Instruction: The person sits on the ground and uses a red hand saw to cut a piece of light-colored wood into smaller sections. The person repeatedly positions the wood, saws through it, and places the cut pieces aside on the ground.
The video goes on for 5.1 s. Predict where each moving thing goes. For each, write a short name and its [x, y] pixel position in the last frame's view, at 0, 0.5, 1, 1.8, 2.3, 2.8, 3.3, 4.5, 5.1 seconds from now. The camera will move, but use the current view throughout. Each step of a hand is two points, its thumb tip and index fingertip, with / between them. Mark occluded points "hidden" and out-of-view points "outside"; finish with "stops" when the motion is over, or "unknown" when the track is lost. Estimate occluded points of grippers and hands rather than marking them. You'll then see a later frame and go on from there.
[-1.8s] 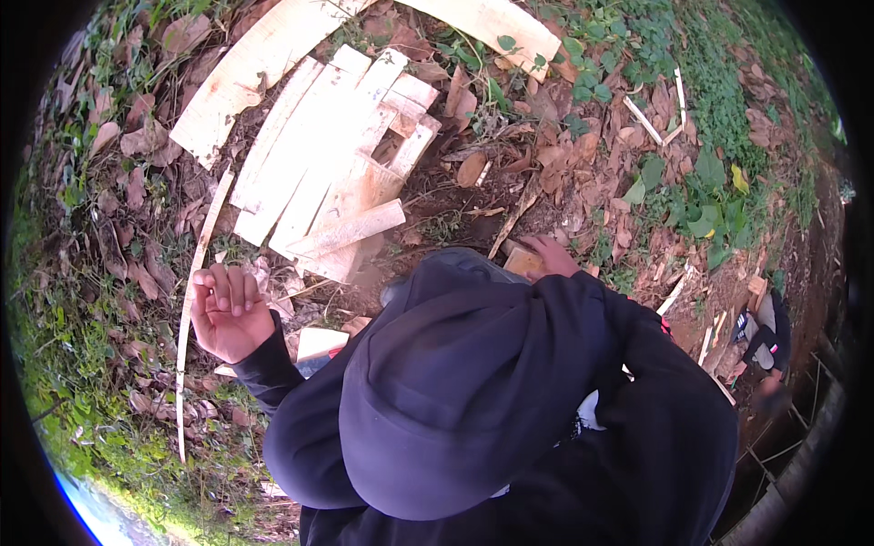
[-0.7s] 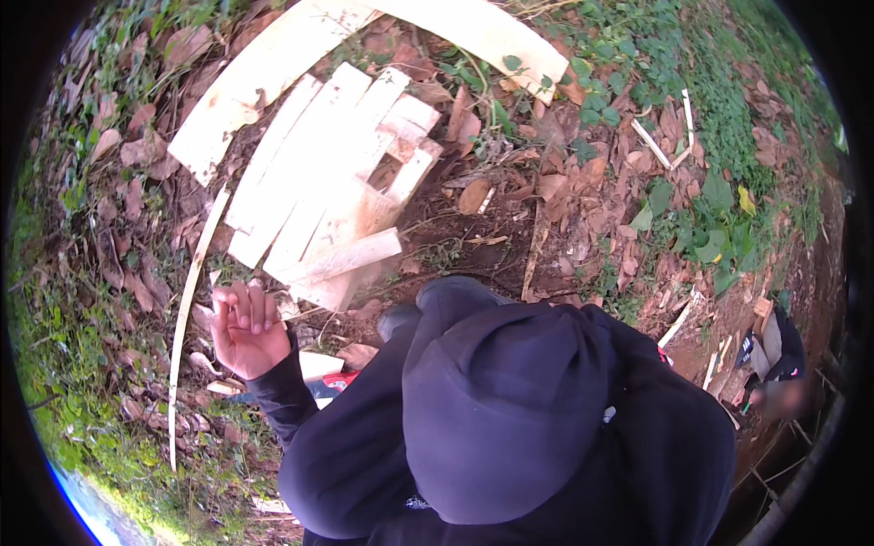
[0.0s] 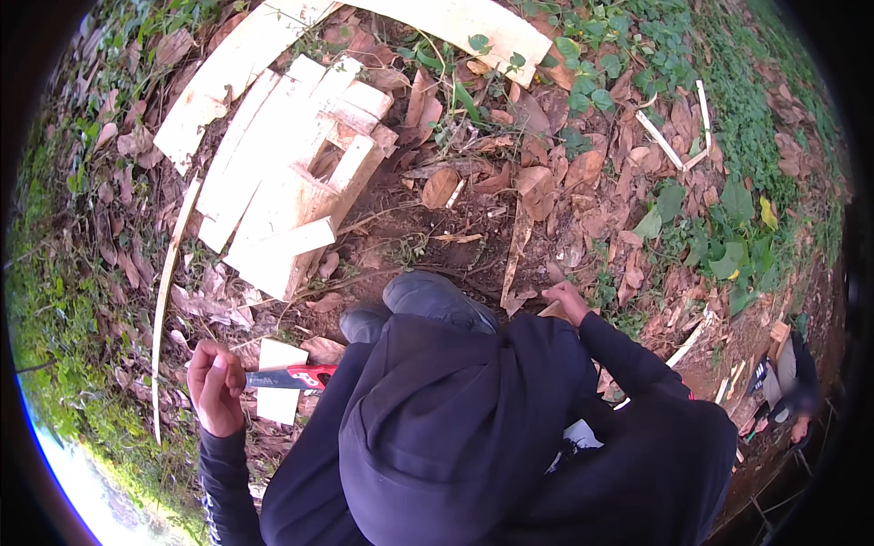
brown wooden block: [554, 313] hidden hidden [477, 377] stops
left hand: [216, 355]/[224, 360] [235, 379]/[235, 384] [272, 375]/[271, 378] [308, 444]/[311, 438] [311, 470]/[309, 459] [280, 520]/[258, 516] [232, 386]/[217, 390] outside unknown
right hand: [544, 290]/[550, 291] [543, 291]/[552, 289] [528, 269]/[537, 264] [538, 247]/[534, 233] [483, 129]/[476, 122] [293, 216]/[276, 214] [311, 214]/[293, 207] [466, 43]/[456, 8] [457, 262]/[442, 238]

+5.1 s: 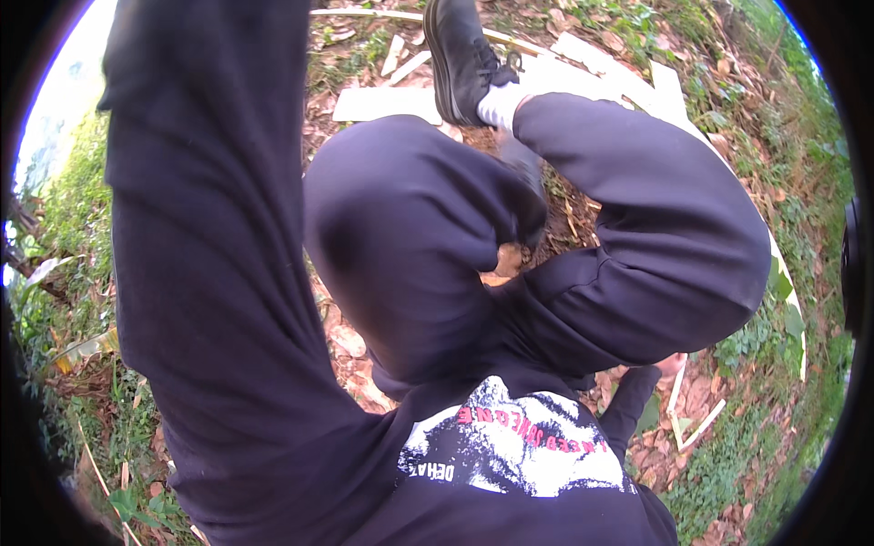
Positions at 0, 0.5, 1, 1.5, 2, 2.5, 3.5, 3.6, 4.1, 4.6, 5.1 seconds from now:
red-handled hand saw: hidden [135, 41] outside [465, 61] [493, 84] stops
short light wooden slat: hidden [710, 103] [602, 52] [536, 83] [532, 87] [533, 82] [537, 83] [536, 82] [540, 84] [535, 79] [535, 77]
right hand: [584, 184]/[595, 170] [707, 135]/[712, 125] [607, 77]/[613, 63] [534, 98]/[540, 89] [528, 81]/[537, 92] [519, 83]/[530, 85] [524, 77]/[531, 84] [522, 78]/[530, 86] [520, 123]/[538, 80] [511, 120]/[523, 69] [518, 98]/[523, 73]

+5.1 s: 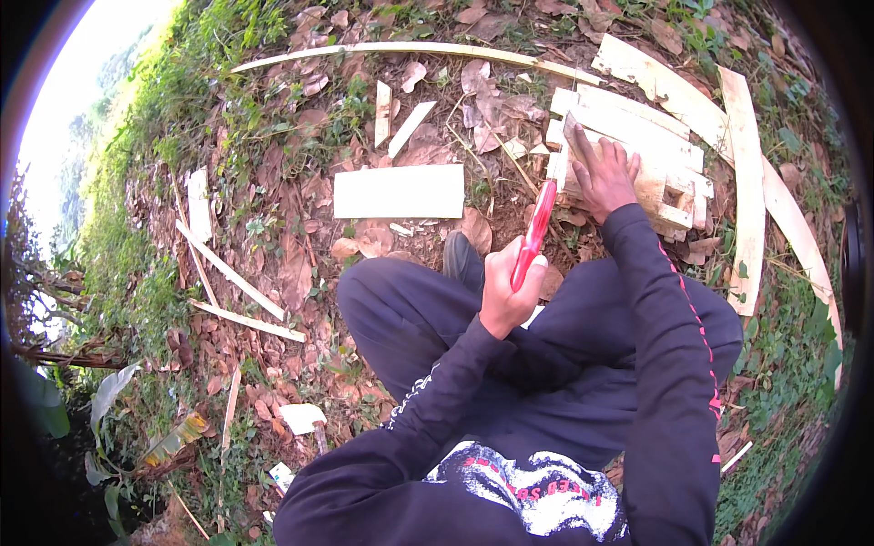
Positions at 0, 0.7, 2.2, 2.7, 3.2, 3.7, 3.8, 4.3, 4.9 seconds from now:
red-handled hand saw: [549, 188] [533, 229] [516, 266] [551, 183] [571, 133] [536, 214] [550, 173] [536, 218] [567, 111]
left hand: [542, 258]/[532, 267] [520, 309]/[512, 307] [490, 346]/[488, 351] [530, 249]/[531, 264] [560, 188]/[555, 206] [507, 293]/[515, 296] [527, 239]/[535, 245] [507, 295]/[512, 304] [556, 154]/[558, 172]
right hand: [574, 167]/[578, 127] [577, 162]/[578, 127] [582, 135]/[590, 140] [580, 132]/[591, 133] [574, 141]/[583, 140] [574, 136]/[585, 135] [572, 140]/[583, 138] [575, 128]/[582, 128] [566, 134]/[580, 136]

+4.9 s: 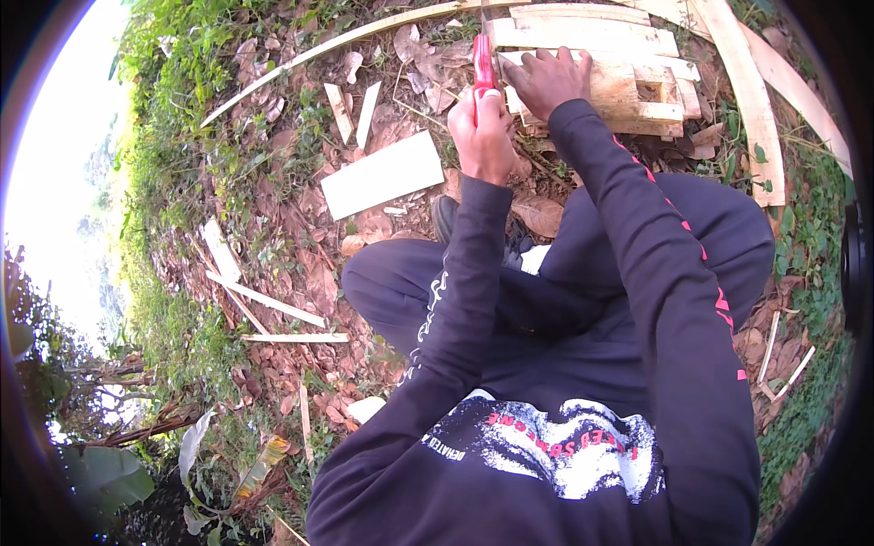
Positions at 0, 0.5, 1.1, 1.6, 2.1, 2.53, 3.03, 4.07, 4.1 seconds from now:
red-handled hand saw: [483, 44] [485, 149] [486, 78] [488, 59] [481, 176] [482, 138] [487, 67] [482, 163] [480, 140]
left hand: [490, 91]/[501, 108] [477, 236]/[486, 250] [481, 143]/[489, 163] [494, 114]/[498, 137] [469, 268]/[483, 273] [482, 215]/[490, 232] [489, 124]/[500, 144] [476, 236]/[487, 247] [479, 221]/[488, 237]

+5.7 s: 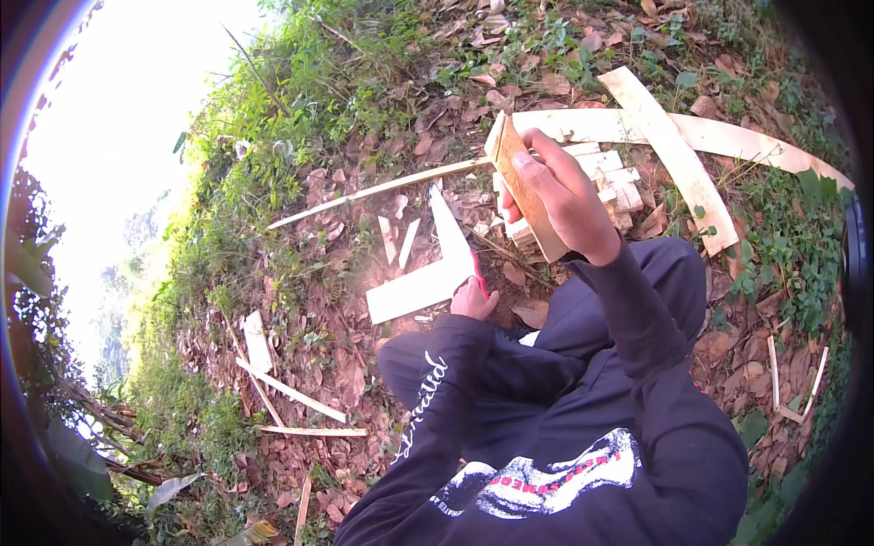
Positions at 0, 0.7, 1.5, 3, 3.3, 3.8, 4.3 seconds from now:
short light wooden slat: [526, 187] [550, 222] [538, 218] [533, 213] [532, 211] [530, 195] [538, 193]
right hand: [519, 154]/[503, 166] [542, 189]/[521, 192] [534, 186]/[516, 190] [527, 183]/[514, 193] [525, 182]/[511, 190] [517, 168]/[516, 164] [539, 204]/[534, 176]

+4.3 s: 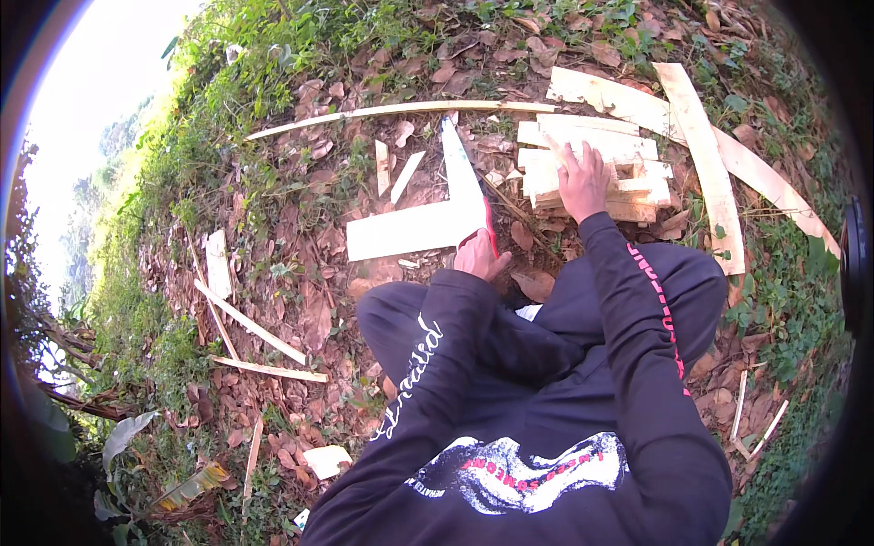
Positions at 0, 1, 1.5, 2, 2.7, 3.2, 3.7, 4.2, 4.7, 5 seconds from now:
red-handled hand saw: [467, 188] [465, 188] [485, 182] [518, 179] [519, 208] [517, 227] [521, 149] [525, 144] [513, 214] [520, 151]
left hand: [507, 253]/[483, 242] [509, 245]/[487, 237] [501, 237]/[494, 244] [523, 234]/[516, 241] [522, 261]/[521, 268] [518, 282]/[518, 288] [524, 197]/[527, 207] [525, 195]/[530, 203] [507, 269]/[516, 271] [517, 199]/[522, 212]
right hand: [563, 169]/[566, 139] [563, 176]/[556, 156] [547, 157]/[554, 151] [539, 158]/[553, 154] [536, 160]/[548, 157] [536, 154]/[548, 152] stops

